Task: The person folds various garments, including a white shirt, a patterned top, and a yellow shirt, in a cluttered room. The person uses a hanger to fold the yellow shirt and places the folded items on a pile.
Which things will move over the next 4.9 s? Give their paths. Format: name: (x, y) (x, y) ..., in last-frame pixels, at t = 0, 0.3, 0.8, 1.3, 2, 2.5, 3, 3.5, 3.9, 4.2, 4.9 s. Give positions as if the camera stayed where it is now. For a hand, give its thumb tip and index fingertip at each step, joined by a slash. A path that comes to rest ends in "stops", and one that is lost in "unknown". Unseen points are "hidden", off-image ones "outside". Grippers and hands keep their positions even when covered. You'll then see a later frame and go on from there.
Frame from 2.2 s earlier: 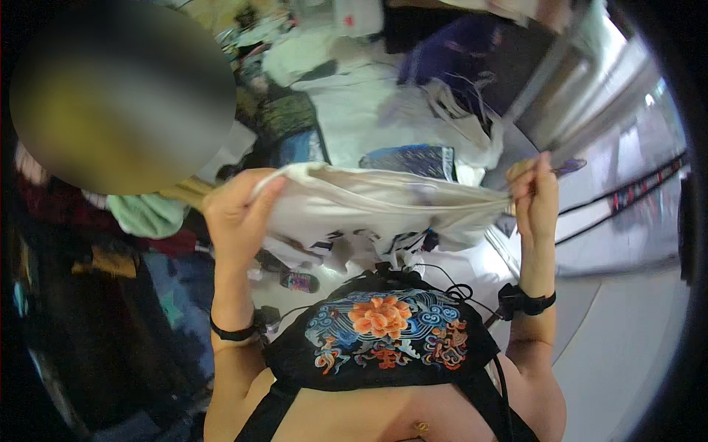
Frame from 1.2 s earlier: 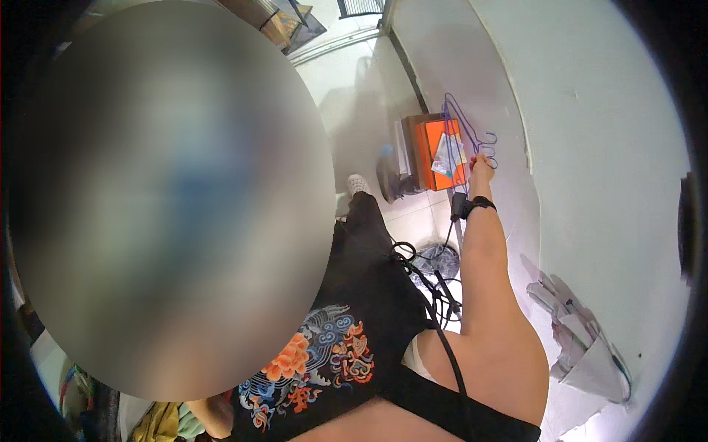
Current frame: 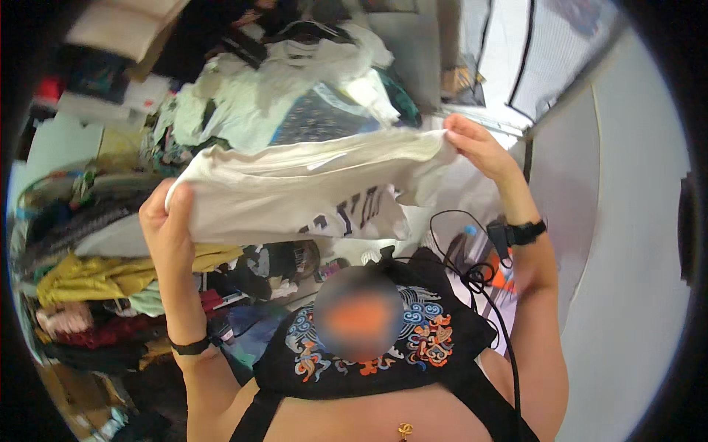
white T-shirt with large dark lettering: (315, 193) (216, 247) (173, 234) (159, 257) (270, 241) (330, 229) (310, 241) (279, 219) (279, 228) (262, 229) (282, 200)
left hand: (183, 184)/(193, 189) (122, 238)/(135, 233) (98, 192)/(115, 174) (106, 227)/(110, 197) (297, 258)/(270, 250) (267, 214)/(263, 212) (316, 241)/(314, 207) (255, 199)/(258, 180) (275, 236)/(286, 216) (256, 213)/(238, 213) (260, 197)/(264, 194)
right hand: (447, 137)/(446, 137) (324, 127)/(328, 122) (133, 165)/(126, 122) (120, 215)/(124, 185) (186, 202)/(198, 91) (279, 192)/(291, 114) (264, 234)/(268, 168) (263, 200)/(273, 135) (246, 198)/(231, 141) (235, 179)/(230, 125) (230, 140)/(230, 115)

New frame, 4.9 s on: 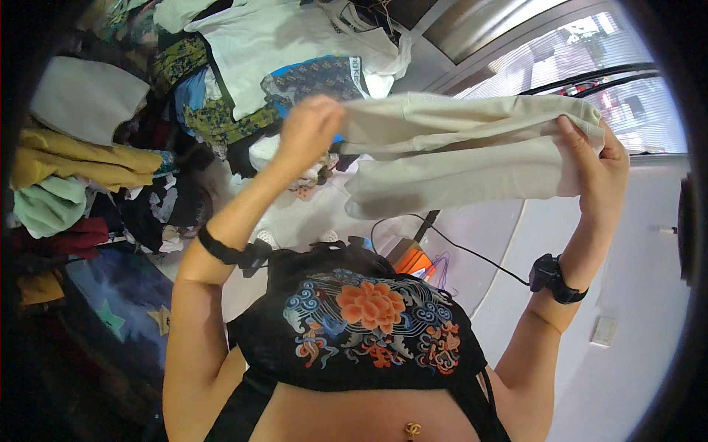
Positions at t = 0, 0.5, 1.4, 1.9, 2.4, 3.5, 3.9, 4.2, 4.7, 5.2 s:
white T-shirt with large dark lettering: (465, 152) (471, 164) (382, 259) (366, 244) (342, 204) (393, 180) (392, 129) (326, 82) (326, 83) (476, 146)
left hand: (340, 114)/(340, 115) (379, 179)/(380, 164) (461, 137)/(486, 133) (369, 266)/(390, 251) (350, 172)/(359, 174) (383, 126)/(411, 138) (379, 110)/(387, 117) (313, 92)/(312, 94) (325, 80)/(325, 57) (326, 81)/(325, 58)
right hand: (566, 128)/(564, 112) (554, 138)/(556, 127) (545, 336)/(536, 290) (429, 182)/(417, 157) (387, 227)/(368, 206) (434, 185)/(423, 167) (442, 121)/(431, 114) (394, 85)/(393, 87) (326, 60)/(328, 49) (367, 15)/(375, 14)

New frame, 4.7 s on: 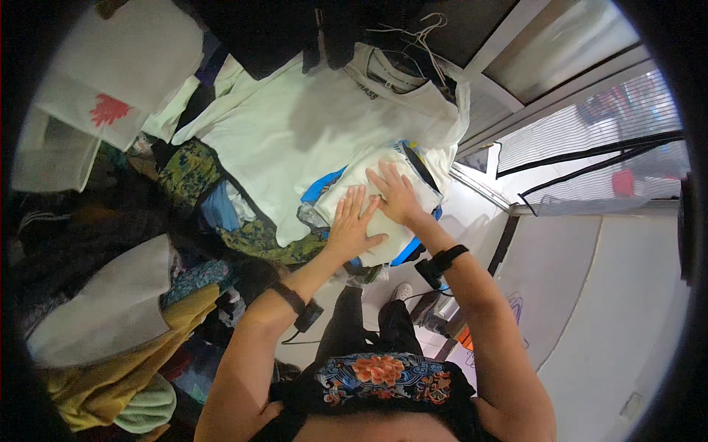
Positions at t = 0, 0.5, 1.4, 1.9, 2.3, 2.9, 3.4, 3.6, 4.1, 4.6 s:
white T-shirt with large dark lettering: (378, 201) (548, 267) stops
white ribbed shirt with small logo: (315, 133) (309, 135) (279, 253) hidden outside (559, 426) (537, 377) (524, 368) (528, 359) (543, 375)
pale grey wire hanger: (404, 69) (408, 70) hidden hidden hidden outside (526, 434) (513, 418) (505, 418) hidden
left hand: (383, 236)/(374, 197) (383, 228)/(372, 188) (384, 256)/(369, 229) (430, 329)/(430, 314) (586, 411)/(606, 388) (593, 425)/(596, 421) (588, 419)/(586, 414) (583, 422)/(580, 417) (581, 421)/(579, 417) (586, 431)/(588, 425)
right hand: (376, 195)/(372, 173) (407, 85)/(417, 78) unknown

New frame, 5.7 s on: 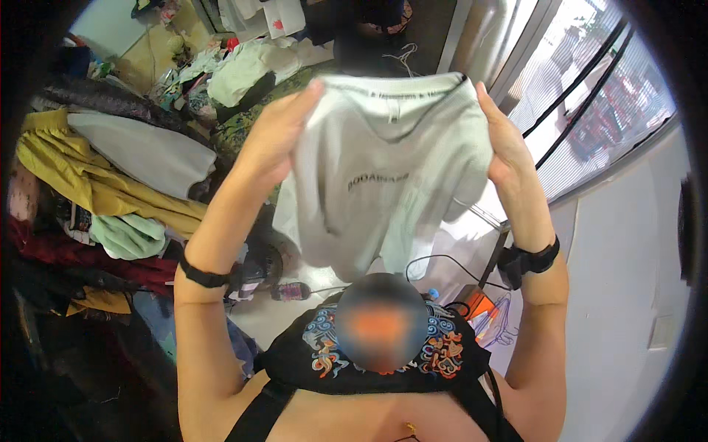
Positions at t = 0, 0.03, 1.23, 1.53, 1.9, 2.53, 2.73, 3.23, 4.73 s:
white ribbed shirt with small logo: (382, 171) (377, 172) (439, 173) (447, 176) (431, 195) (453, 346) (457, 297) (380, 285) (323, 211)
left hand: (329, 88)/(345, 103) (336, 83)/(354, 99) (391, 212)/(389, 183) (394, 188)/(390, 174) (299, 170)/(308, 157) (467, 295)/(488, 299) (450, 325)/(472, 315) (403, 284)/(422, 281) unknown
right hand: (476, 93)/(454, 98) (463, 89)/(440, 95) (447, 113)/(458, 97) (460, 123)/(471, 108) (534, 184)/(537, 171) (479, 412)/(470, 353) (522, 222)/(483, 193) (422, 317)/(384, 255) (360, 249)/(346, 240)

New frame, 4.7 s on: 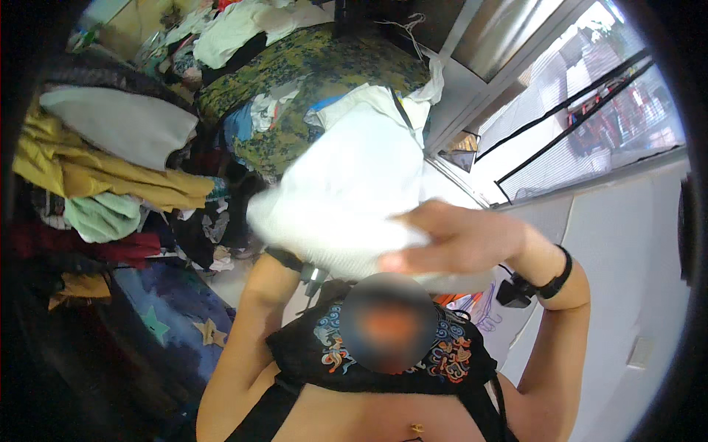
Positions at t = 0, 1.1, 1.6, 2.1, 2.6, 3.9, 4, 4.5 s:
white ribbed shirt with small logo: (343, 199) (480, 136) (388, 144) (351, 112) (350, 112) (365, 117) stops
green camouflage-patterned pants: (304, 77) (304, 77) (304, 77) (304, 77) (304, 77) (319, 71) (327, 67) (361, 32)
white wire hanger: hidden hidden hidden (399, 18) (399, 18) (392, 21) (404, 10) outside
right hand: (404, 264)/(371, 239) (486, 164)/(473, 155) (440, 142)/(450, 142) (409, 95)/(409, 97) (384, 101)/(387, 107) (409, 49)/(405, 44) (421, 39)/(415, 33) outside

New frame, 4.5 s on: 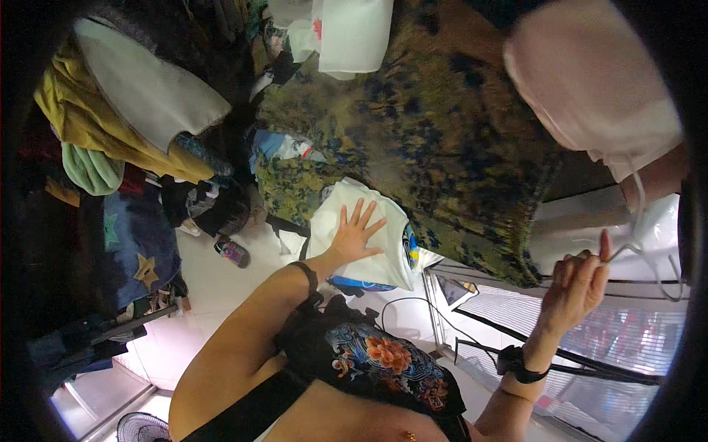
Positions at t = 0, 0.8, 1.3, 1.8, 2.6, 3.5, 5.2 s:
green camouflage-patterned pants: (431, 144) (386, 216) (419, 401) outside outside (381, 389) (332, 371)
white wire hanger: (614, 254) hidden hidden hidden outside outside outside
left hand: (380, 253)/(385, 220) (373, 254)/(385, 227) (372, 242)/(381, 214) (435, 277)/(441, 268) outside outside outside

